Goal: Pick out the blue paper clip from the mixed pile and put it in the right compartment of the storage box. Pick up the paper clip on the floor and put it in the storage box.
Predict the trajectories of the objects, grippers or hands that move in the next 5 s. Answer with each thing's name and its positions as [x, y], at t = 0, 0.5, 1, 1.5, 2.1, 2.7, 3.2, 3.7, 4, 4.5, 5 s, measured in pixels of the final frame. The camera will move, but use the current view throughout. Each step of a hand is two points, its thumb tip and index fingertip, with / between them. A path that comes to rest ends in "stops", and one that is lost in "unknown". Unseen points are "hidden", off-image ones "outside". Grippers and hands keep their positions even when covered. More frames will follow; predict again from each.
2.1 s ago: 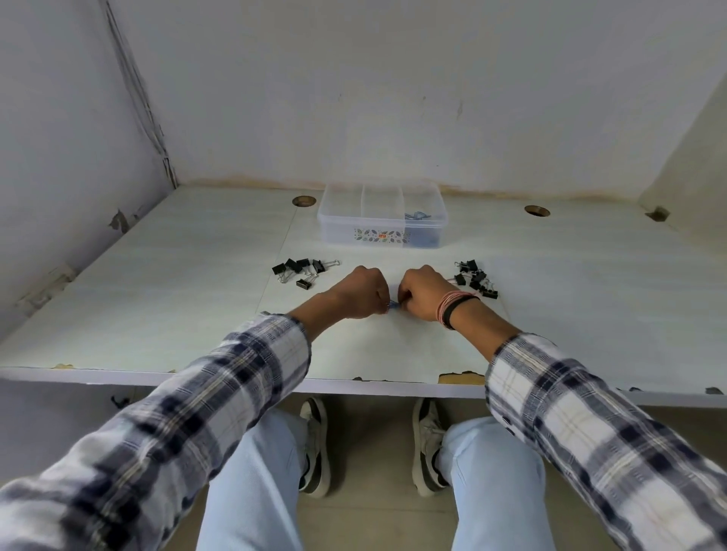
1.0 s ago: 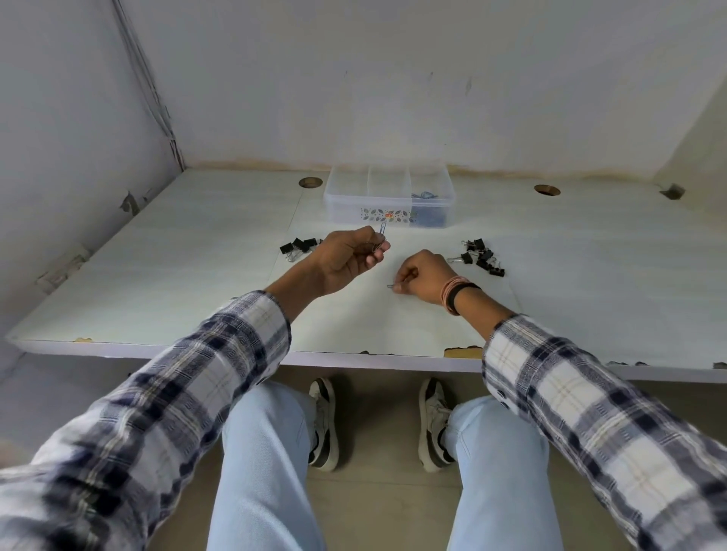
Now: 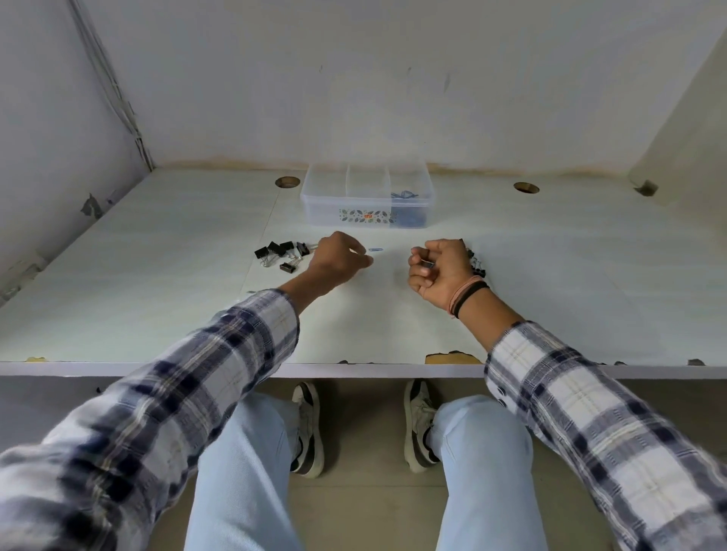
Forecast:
bunch of blue paper clips: [371, 250] [386, 221] [402, 191] hidden hidden hidden hidden hidden hidden hidden hidden
bunch of blue paper clips: [426, 264] [432, 268] [434, 214] hidden hidden hidden hidden hidden hidden hidden hidden
left hand: [371, 258]/[361, 257] [375, 242]/[368, 243] [390, 191]/[388, 187] [405, 162]/[400, 178] [381, 198]/[394, 216] [358, 410]/[376, 427] [353, 426]/[361, 440] [363, 508]/[370, 526] outside outside outside
right hand: [423, 250]/[415, 253] [425, 252]/[417, 257] [437, 210]/[428, 206] [434, 149]/[434, 159] [425, 206]/[406, 211] [384, 399]/[366, 418] [386, 433]/[382, 449] [379, 522]/[374, 531] outside outside outside

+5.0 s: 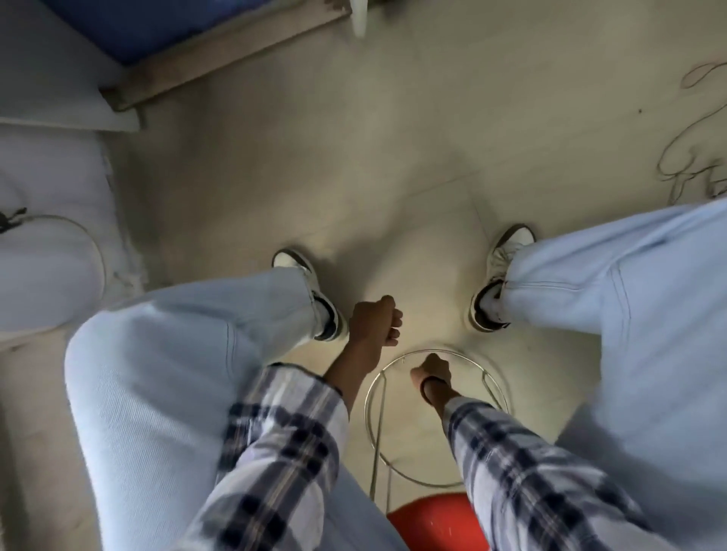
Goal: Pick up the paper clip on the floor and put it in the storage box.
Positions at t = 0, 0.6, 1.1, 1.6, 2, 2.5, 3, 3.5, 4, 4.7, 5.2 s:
single paper clip: hidden [405, 357] [405, 351] hidden hidden hidden [290, 4] hidden hidden hidden hidden
left hand: [391, 306]/[401, 315] [387, 301]/[397, 308] [375, 297]/[388, 302] [377, 295]/[390, 301] [376, 297]/[388, 302] [357, 167]/[374, 173] [238, 5]/[276, 19] unknown
right hand: [415, 369]/[424, 368] [407, 360]/[405, 365] [406, 357]/[405, 359] [401, 352]/[398, 354] [399, 340]/[396, 347] [383, 189]/[382, 198] outside/[283, 6] unknown

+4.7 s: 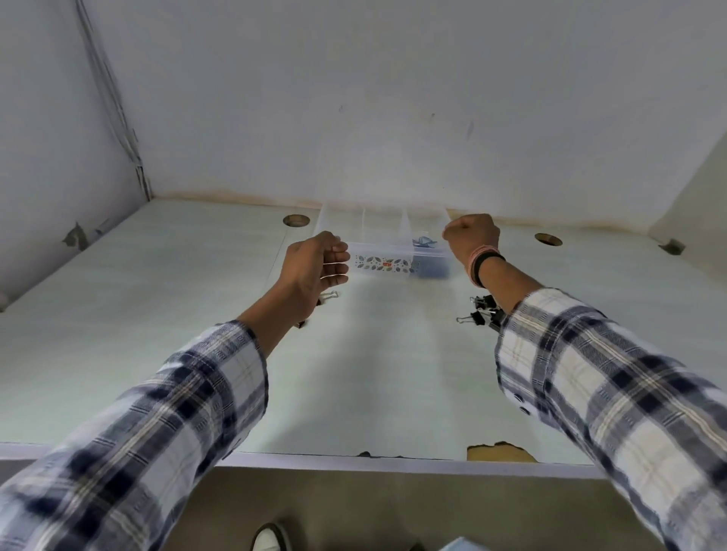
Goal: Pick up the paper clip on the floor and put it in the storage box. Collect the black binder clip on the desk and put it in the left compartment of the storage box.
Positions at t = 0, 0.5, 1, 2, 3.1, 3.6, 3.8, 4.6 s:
clear plastic storage box: [384, 243] [385, 242] [386, 241] [392, 271] stops
bunch of black binder clips: [318, 304] [318, 304] [318, 304] [302, 310] [366, 362] [364, 358] [355, 355] [330, 341]
bunch of black binder clips: [484, 311] [484, 311] [484, 311] [469, 312] [465, 336] [408, 358] stops
left hand: [337, 242]/[347, 251] [339, 264]/[351, 270] [329, 227]/[316, 230] [319, 320]/[313, 321] [368, 343]/[356, 327] [375, 383]/[359, 346] [355, 373]/[355, 352] [338, 336]/[339, 330]
right hand: [454, 237]/[452, 242] [454, 264]/[441, 247] [451, 242]/[457, 237] [476, 319]/[468, 306] [482, 342]/[466, 330] [408, 374]/[419, 327] [391, 382]/[395, 337] [408, 354]/[420, 326]

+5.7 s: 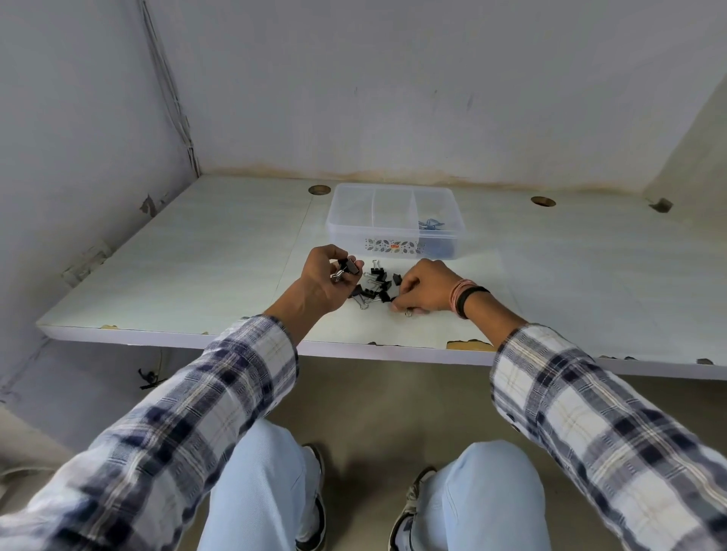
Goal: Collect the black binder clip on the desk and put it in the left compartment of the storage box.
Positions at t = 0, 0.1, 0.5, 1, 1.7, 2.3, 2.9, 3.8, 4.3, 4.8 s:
bunch of black binder clips: [343, 269] [345, 263] [383, 200] [386, 229] [386, 229] [386, 229] hidden hidden hidden hidden
bunch of black binder clips: [400, 298] [406, 282] [409, 212] [406, 243] hidden hidden hidden hidden hidden hidden
few black binder clips: hidden hidden [378, 274] [378, 274] [364, 269] [379, 244] [386, 223] [384, 224] [384, 224] hidden
few black binder clips: hidden hidden [440, 294] [440, 294] [397, 273] [432, 244] [400, 225] [400, 225] [400, 225] hidden
pair of black binder clips: hidden hidden [357, 294] [357, 294] [357, 294] [357, 294] [357, 294] [354, 285] [359, 281] [378, 203]
pair of black binder clips: hidden hidden hidden hidden [384, 291] [384, 291] [384, 291] [393, 282] [407, 282] [416, 209]
left hand: [351, 262]/[355, 260] [352, 255]/[356, 253] [389, 193]/[388, 191] [378, 253]/[372, 253] [363, 259]/[362, 260] [376, 249]/[374, 243] [376, 216]/[378, 218] [353, 274]/[350, 281] [361, 293]/[353, 286] [391, 213]/[376, 220]
right hand: [395, 306]/[404, 305] [399, 275]/[404, 284] [411, 208]/[404, 200] [434, 279]/[440, 273] [393, 280]/[393, 271] [432, 241]/[429, 235] [420, 214]/[415, 211] [383, 295]/[387, 284] [394, 293]/[402, 284] [409, 203]/[415, 207]

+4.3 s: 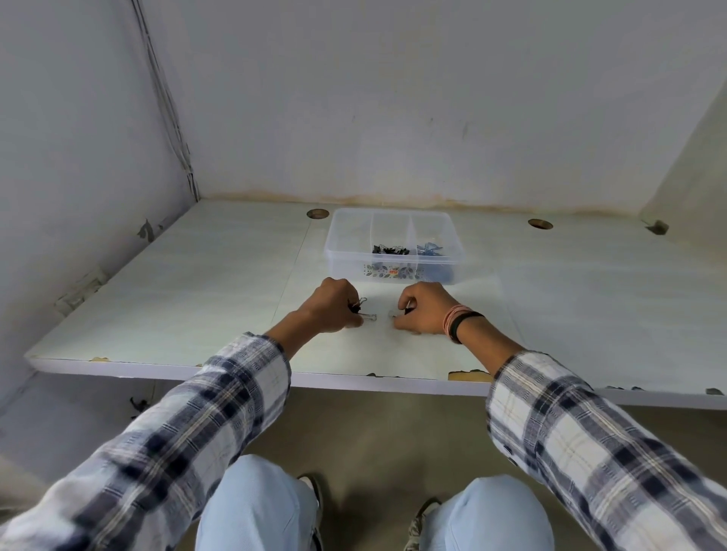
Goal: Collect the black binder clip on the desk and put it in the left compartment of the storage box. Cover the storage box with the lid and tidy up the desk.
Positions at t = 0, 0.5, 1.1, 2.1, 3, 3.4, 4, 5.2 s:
clear plastic storage box: [393, 247] [393, 247] [395, 253] [397, 286] stops
clear plastic lid: [576, 316] [576, 316] [576, 316] [590, 324] [397, 189] [407, 160] [397, 230] [396, 265]
pair of black binder clips: [358, 308] [377, 230] hidden hidden hidden hidden hidden hidden
pair of black binder clips: [407, 309] [415, 235] hidden hidden hidden hidden hidden hidden
left hand: [360, 321]/[351, 313] [389, 240]/[374, 247] [334, 263]/[335, 269] [325, 264]/[314, 251] [307, 214]/[317, 210] [311, 179]/[332, 204] [314, 224]/[321, 229] [318, 251]/[315, 259]
right hand: [394, 321]/[401, 312] [408, 230]/[414, 234] [461, 260]/[466, 252] [514, 319]/[518, 315] [470, 214]/[488, 215] [495, 160]/[487, 152] [489, 221]/[481, 206] [468, 255]/[472, 250]

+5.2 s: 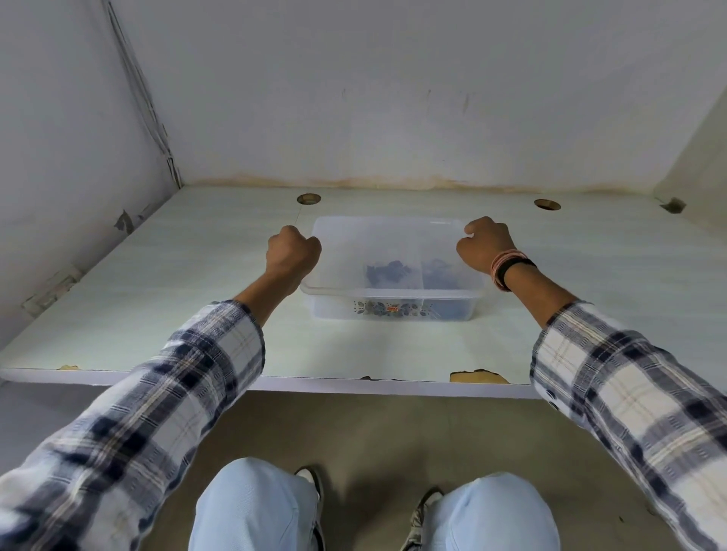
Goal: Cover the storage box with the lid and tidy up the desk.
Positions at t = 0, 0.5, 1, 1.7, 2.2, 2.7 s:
left hand: [306, 242]/[303, 250] [320, 208]/[309, 222] [322, 212]/[306, 230] [332, 235]/[316, 225] [369, 234]/[347, 222] [351, 228]/[330, 220]
right hand: [471, 242]/[475, 236] [461, 208]/[463, 228] [462, 217]/[473, 228] [449, 243]/[468, 232] [427, 238]/[448, 225] [441, 232]/[456, 225]

